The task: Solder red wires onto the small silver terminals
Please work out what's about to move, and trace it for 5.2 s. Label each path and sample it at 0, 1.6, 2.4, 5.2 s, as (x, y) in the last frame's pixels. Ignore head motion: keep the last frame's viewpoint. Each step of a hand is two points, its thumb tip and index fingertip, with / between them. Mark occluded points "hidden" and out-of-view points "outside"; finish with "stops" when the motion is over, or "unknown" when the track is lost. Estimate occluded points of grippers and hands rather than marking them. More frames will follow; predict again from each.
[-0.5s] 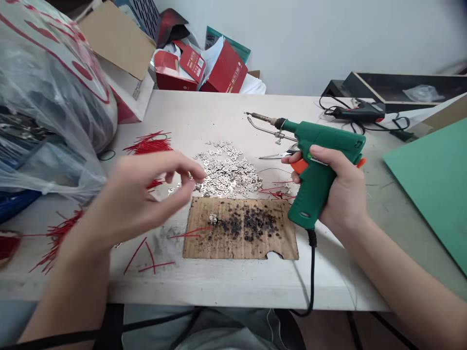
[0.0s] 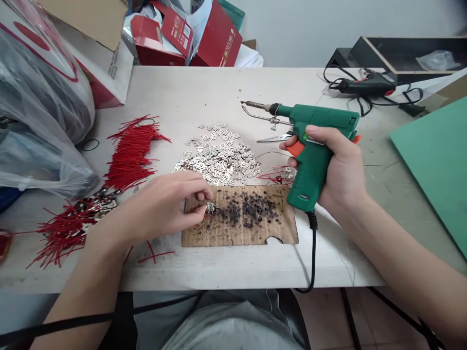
small silver terminal: (210, 207) (211, 208) (214, 209) (215, 226)
left hand: (202, 206)/(208, 205) (206, 215)/(212, 215) (210, 219)/(223, 219) (210, 228)/(224, 238)
right hand: (307, 127)/(299, 134) (306, 127)/(302, 130) (307, 127)/(305, 129) (299, 133)/(292, 133)

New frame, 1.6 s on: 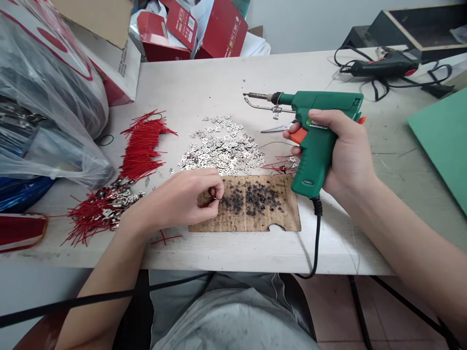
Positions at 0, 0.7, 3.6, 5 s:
green soldering gun: (321, 124) (320, 124) (313, 131) (311, 132)
small silver terminal: (215, 195) (217, 196) (219, 213) (220, 217)
left hand: (210, 202)/(215, 202) (214, 206)/(225, 206) (214, 215)/(227, 224) (214, 217)/(226, 225)
right hand: (308, 113)/(304, 116) (309, 112)/(307, 115) (300, 119)/(294, 120) (299, 121)/(292, 119)

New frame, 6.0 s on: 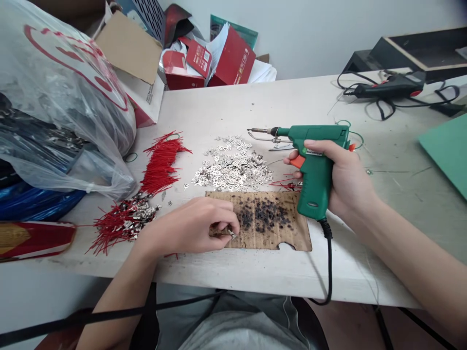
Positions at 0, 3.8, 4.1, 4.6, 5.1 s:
small silver terminal: (231, 233) (242, 231) stops
left hand: (222, 233)/(234, 240) (238, 230)/(238, 233) stops

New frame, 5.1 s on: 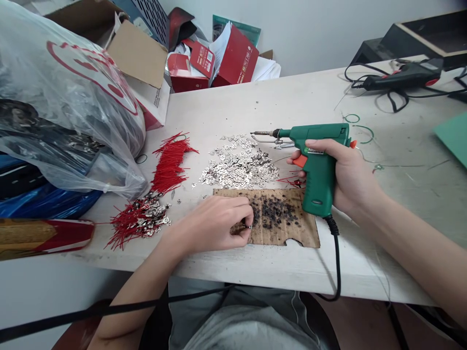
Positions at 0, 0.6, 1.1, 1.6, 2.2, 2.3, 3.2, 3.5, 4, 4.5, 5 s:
small silver terminal: (249, 227) (249, 227) (249, 227) (249, 226) (255, 226) (258, 226) (263, 221) stops
left hand: (242, 228)/(243, 229) (244, 228)/(246, 228) (243, 228)/(246, 228) (244, 228)/(248, 229) (247, 226)/(253, 227) (251, 226)/(257, 227) (258, 221)/(261, 221) (260, 220)/(260, 222) (262, 221)/(260, 223) (253, 212)/(255, 214) (226, 209)/(232, 208)

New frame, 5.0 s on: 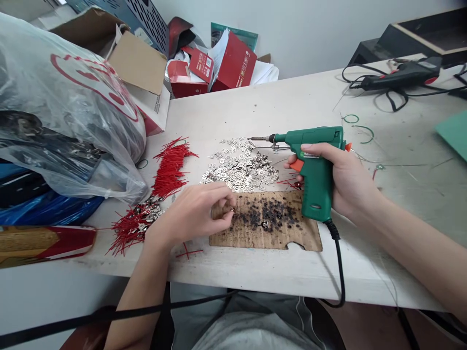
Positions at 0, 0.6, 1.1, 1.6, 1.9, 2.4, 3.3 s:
green soldering gun: (317, 157) (316, 157) (316, 156) (310, 168) (298, 181) (296, 184) (294, 186)
short red wire: hidden (224, 221) (226, 216) (236, 207) (245, 205) (257, 203) (260, 203)
left hand: (226, 213)/(232, 211) (211, 224)/(217, 226) (216, 220)/(217, 226) (230, 209)/(236, 213) (238, 206)/(245, 210) (246, 204)/(251, 211) (249, 204)/(254, 211)
right hand: (300, 145)/(294, 150) (300, 146)/(296, 148) (302, 146)/(294, 145) (284, 165)/(286, 166) (265, 201)/(270, 189) (262, 206)/(267, 190) (264, 199)/(266, 197)

